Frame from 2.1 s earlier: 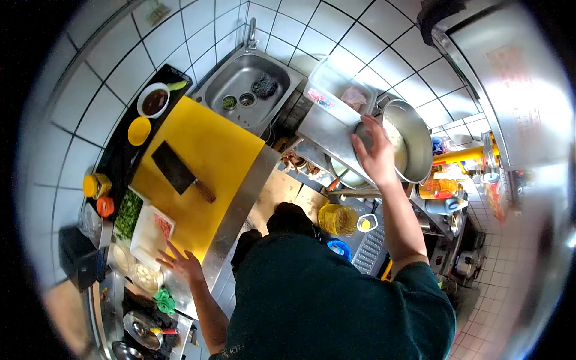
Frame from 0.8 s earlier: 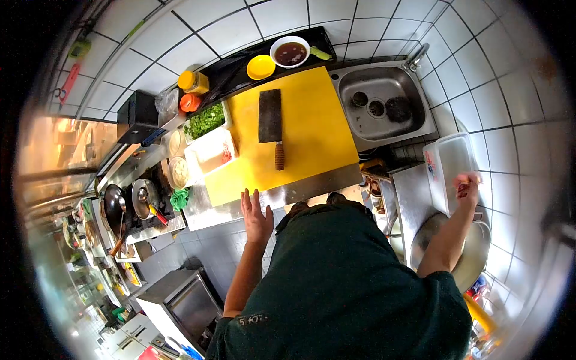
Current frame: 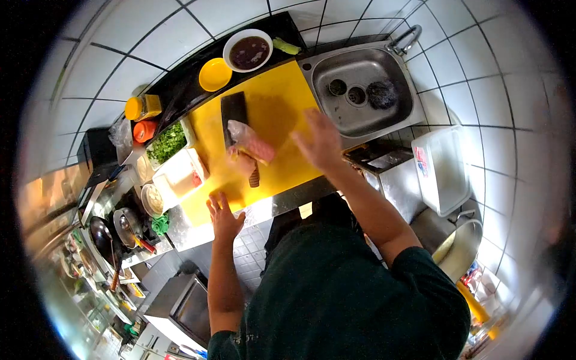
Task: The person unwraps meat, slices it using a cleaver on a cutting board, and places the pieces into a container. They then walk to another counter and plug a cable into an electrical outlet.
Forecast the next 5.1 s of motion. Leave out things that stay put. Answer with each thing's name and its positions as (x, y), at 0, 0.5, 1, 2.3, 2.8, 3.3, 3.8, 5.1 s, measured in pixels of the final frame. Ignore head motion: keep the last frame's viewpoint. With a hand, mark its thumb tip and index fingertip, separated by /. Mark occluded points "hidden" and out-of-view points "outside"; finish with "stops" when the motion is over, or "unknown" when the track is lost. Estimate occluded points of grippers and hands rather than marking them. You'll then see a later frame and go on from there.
pink meat block in plastic wrap: (256, 148) (256, 155) (256, 155) (256, 155) (256, 155) (256, 155) (256, 155) (268, 142)
round metal sink strainer: (337, 87) (337, 87) (377, 128) (321, 272) (329, 242) (362, 126) (355, 97) (355, 97)
left hand: (243, 214)/(221, 191) (245, 214)/(223, 187) (233, 220)/(222, 193) (228, 213)/(224, 196) (234, 223)/(225, 199) (231, 220)/(221, 202) (256, 212)/(241, 201) (195, 207)/(192, 179)
right hand: (294, 135)/(307, 111) (331, 95)/(341, 77) (365, 135)/(392, 118) (321, 271)/(329, 276) (322, 250)/(347, 247) (353, 137)/(376, 121) (300, 113)/(313, 84) (258, 197)/(249, 158)

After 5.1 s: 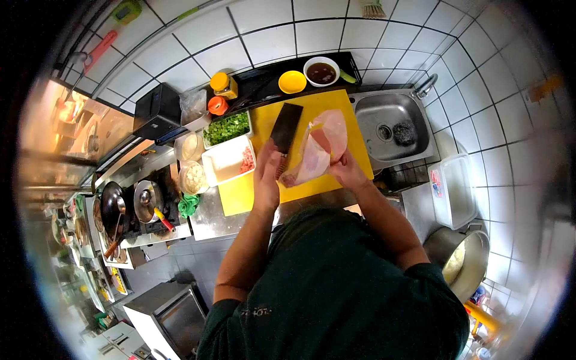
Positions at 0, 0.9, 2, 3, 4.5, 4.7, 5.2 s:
pink meat block in plastic wrap: (326, 140) (284, 148) (289, 151) (298, 159) (322, 162) (325, 162) (335, 164)
left hand: (276, 154)/(271, 141) (282, 154)/(258, 137) (270, 151)/(271, 143) (284, 160)/(286, 150) (283, 171)/(284, 166) (283, 173)/(284, 169) (283, 180)/(283, 176)
right hand: (321, 167)/(321, 136) (296, 133)/(293, 127) (311, 141)/(305, 138) (309, 143)/(308, 139) (340, 146)/(319, 142) (343, 147)/(325, 143) (350, 147)/(325, 141)

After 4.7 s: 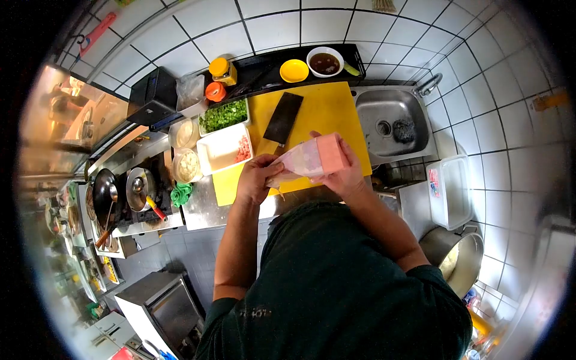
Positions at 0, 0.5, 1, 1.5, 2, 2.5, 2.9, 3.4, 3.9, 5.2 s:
pink meat block in plastic wrap: (324, 155) (331, 158) (298, 152) (292, 153) (284, 152) (337, 165) (379, 167) (337, 156) (296, 149) (296, 152)
cleaver with wooden handle: (283, 121) (283, 121) (283, 121) (283, 121) (283, 121) (283, 121) (271, 116) (254, 146) (220, 181) (232, 182)
left hand: (281, 165)/(282, 160) (280, 172)/(281, 168) (306, 175)/(292, 148) (291, 163)/(282, 150) (281, 158)/(276, 148) (305, 164)/(295, 154) (283, 156)/(279, 139) (277, 196)/(267, 184) (259, 214)/(252, 198) (257, 206)/(252, 190)
right hand: (346, 141)/(327, 135) (353, 140)/(327, 133) (311, 141)/(310, 134) (317, 140)/(313, 130) (326, 135)/(341, 112) (339, 180)/(341, 156) (376, 178)/(384, 161) (335, 165)/(340, 145) (297, 160)/(296, 134) (291, 158)/(288, 145)

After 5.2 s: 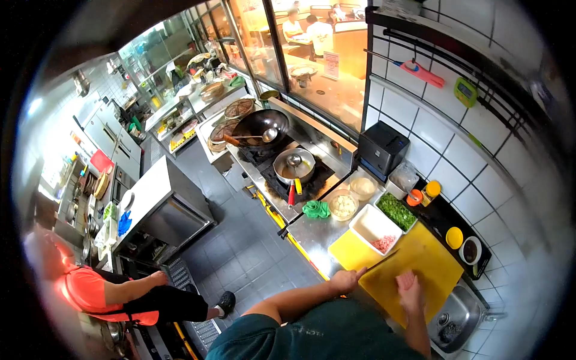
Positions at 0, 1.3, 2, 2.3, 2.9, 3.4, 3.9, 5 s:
right hand: (402, 282)/(408, 273) (393, 280)/(402, 270) (394, 287)/(405, 276) (389, 287)/(402, 274) (390, 283)/(402, 270) (395, 282)/(404, 268) stops

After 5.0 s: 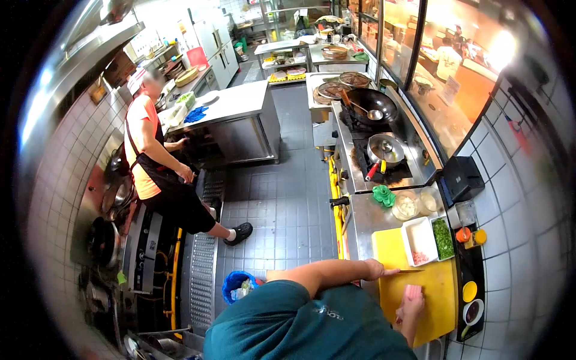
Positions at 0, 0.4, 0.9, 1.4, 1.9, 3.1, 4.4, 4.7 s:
cleaver with wooden handle: (409, 270) (410, 272) (408, 272) (408, 271) (414, 263) (411, 270) (416, 277) (417, 279)
left hand: (378, 272)/(399, 271) (378, 274)/(399, 271) (381, 273)/(399, 271) (379, 274)/(399, 271) (386, 263)/(407, 261) (379, 272)/(401, 268) (385, 279)/(408, 276) (386, 283)/(409, 279)
right hand: (407, 297)/(419, 291) (407, 290)/(416, 288) (403, 297)/(413, 295) (405, 293)/(419, 289) (406, 293)/(420, 286) (409, 291)/(414, 289) (413, 284)/(417, 283) (413, 285)/(417, 278)

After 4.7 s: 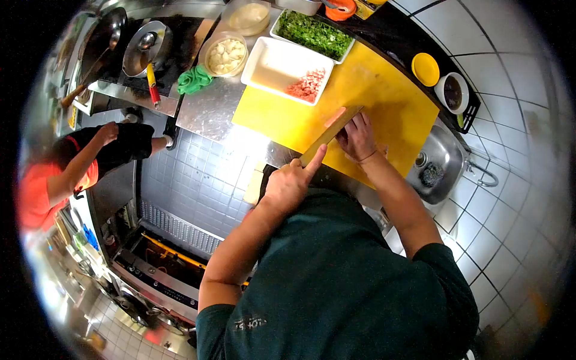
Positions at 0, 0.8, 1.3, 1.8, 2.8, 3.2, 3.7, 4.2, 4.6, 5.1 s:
cleaver with wooden handle: (334, 130) (337, 120) (343, 115) (337, 126) (344, 127) (344, 125) (344, 116) (355, 114) (343, 131) (342, 129)
left hand: (302, 177)/(322, 146) (305, 165)/(324, 135) (308, 156)/(328, 128) (302, 173)/(323, 143) (306, 171)/(328, 142) (306, 170)/(327, 140) (312, 156)/(332, 130) (307, 162)/(330, 131) (304, 178)/(325, 147) (307, 174)/(327, 143)
right hand: (338, 129)/(335, 118) (339, 131)/(337, 120) (342, 133)/(343, 124) (339, 131)/(339, 118) (342, 132)/(345, 122) (341, 132)/(342, 120) (343, 132)/(347, 126) (349, 142)/(352, 129) (346, 140)/(345, 124) (347, 138)/(347, 126)

